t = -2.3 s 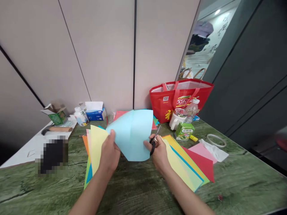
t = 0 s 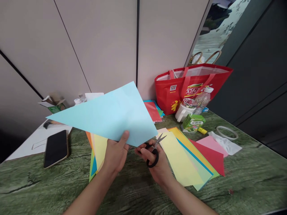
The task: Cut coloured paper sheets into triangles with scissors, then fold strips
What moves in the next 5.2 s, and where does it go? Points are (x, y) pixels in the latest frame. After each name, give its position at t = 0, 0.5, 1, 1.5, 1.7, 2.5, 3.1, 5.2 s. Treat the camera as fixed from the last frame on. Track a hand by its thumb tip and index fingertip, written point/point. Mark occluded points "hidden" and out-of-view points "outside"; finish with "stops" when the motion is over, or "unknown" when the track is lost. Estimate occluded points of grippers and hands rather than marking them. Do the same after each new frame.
light blue folded paper sheet: (114, 116) (121, 119) (112, 111) (115, 111) (110, 110) (118, 115) (118, 116) hidden
black-handled scissors: (153, 150) (151, 158) (152, 156) (137, 171) (138, 171) (139, 168) (139, 167) (141, 166)
left hand: (128, 130)/(123, 120) (139, 138)/(135, 131) (133, 135)/(130, 126) (125, 132)/(122, 119) (130, 135)/(128, 128) (134, 136)/(132, 126) (134, 137)/(132, 128) unknown
right hand: (143, 149)/(151, 145) (142, 149)/(145, 145) (140, 152)/(146, 150) (126, 186)/(126, 168) (126, 185)/(127, 167) (127, 179)/(128, 166) (127, 182)/(129, 167) (129, 173)/(134, 160)

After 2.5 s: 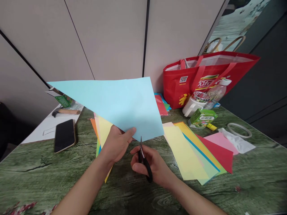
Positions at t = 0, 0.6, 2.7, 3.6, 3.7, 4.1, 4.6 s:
right hand: (132, 168)/(133, 156) (131, 171)/(133, 157) (133, 162)/(138, 150) (134, 159)/(141, 153) stops

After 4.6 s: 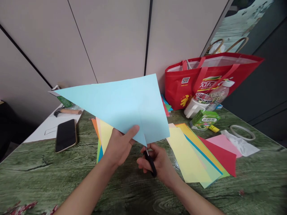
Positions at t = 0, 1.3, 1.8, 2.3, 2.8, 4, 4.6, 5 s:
light blue folded paper sheet: (129, 106) (129, 106) (129, 108) (127, 106) (132, 111) (139, 114) (140, 120) (142, 117)
black-handled scissors: (149, 156) (151, 157) (151, 157) (147, 162) (149, 156) (157, 156) (158, 158) (159, 159)
left hand: (139, 127)/(136, 117) (143, 129)/(138, 117) (143, 129)/(138, 118) (129, 119)/(125, 108) (132, 120)/(130, 112) (144, 129)/(136, 119) stops
right hand: (136, 160)/(144, 154) (137, 160)/(143, 154) (138, 158)/(143, 154) (136, 171)/(140, 164) (143, 169)/(137, 146) (146, 165)/(143, 151) (141, 158)/(144, 152) (141, 155)/(144, 150)

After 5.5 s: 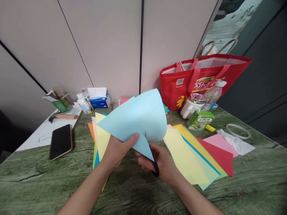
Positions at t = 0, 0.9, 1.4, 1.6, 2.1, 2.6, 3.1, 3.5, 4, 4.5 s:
light blue folded paper sheet: (137, 119) (136, 119) (138, 121) (135, 121) (136, 121) (135, 120) (135, 121) (135, 121) (138, 121) (129, 118)
left hand: (138, 134)/(129, 122) (138, 135)/(135, 127) (137, 132)/(134, 129) (138, 134)/(133, 128) (139, 136)/(135, 133) (141, 137)/(141, 143) (141, 137)/(141, 143) (141, 137)/(140, 140) (136, 130)/(133, 128) (138, 135)/(131, 128)
right hand: (138, 160)/(139, 155) (137, 159)/(139, 158) (137, 160)/(138, 156) (136, 166)/(141, 154) (137, 161)/(140, 154) (137, 161)/(138, 156) (141, 154)/(140, 157) (142, 153)/(140, 158) (145, 156)/(143, 156) (139, 161)/(141, 149)

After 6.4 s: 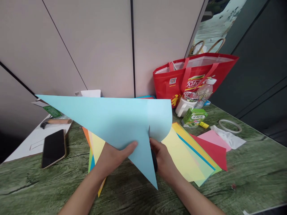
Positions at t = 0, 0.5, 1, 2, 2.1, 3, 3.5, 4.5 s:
light blue folded paper sheet: (126, 125) (125, 125) (125, 126) (128, 129) (129, 129) (131, 129) (130, 129) (136, 134)
black-handled scissors: (153, 157) (154, 159) (154, 157) (154, 157) (155, 157) (156, 154) (156, 154) (159, 152)
left hand: (136, 141)/(127, 130) (136, 141)/(128, 131) (136, 141)/(129, 133) (130, 135)/(121, 122) (131, 136)/(123, 122) (132, 136)/(125, 124) (132, 136)/(122, 122) (135, 138)/(127, 125)
right hand: (137, 155)/(137, 144) (138, 154)/(137, 146) (139, 154)/(138, 149) (138, 154)/(137, 140) (138, 153)/(138, 140) (140, 151)/(139, 141) (140, 150)/(139, 142) (143, 147)/(142, 137)

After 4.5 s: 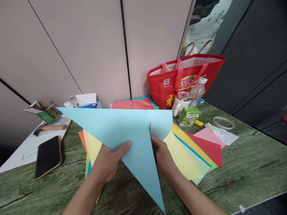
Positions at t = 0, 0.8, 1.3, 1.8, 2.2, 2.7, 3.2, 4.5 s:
light blue folded paper sheet: (131, 137) (131, 136) (131, 137) (131, 137) (131, 135) (130, 140) (133, 142) (134, 144)
left hand: (130, 141)/(122, 128) (131, 141)/(122, 127) (131, 141)/(122, 127) (131, 141)/(122, 127) (123, 137)/(121, 127) (121, 136)/(114, 121) (123, 137)/(116, 123) (126, 139)/(120, 126)
right hand: (139, 150)/(138, 140) (138, 151)/(139, 140) (139, 150)/(144, 147) (140, 150)/(144, 148) (143, 150)/(144, 148) (140, 152)/(140, 142) (144, 150)/(143, 143) (145, 148)/(144, 140)

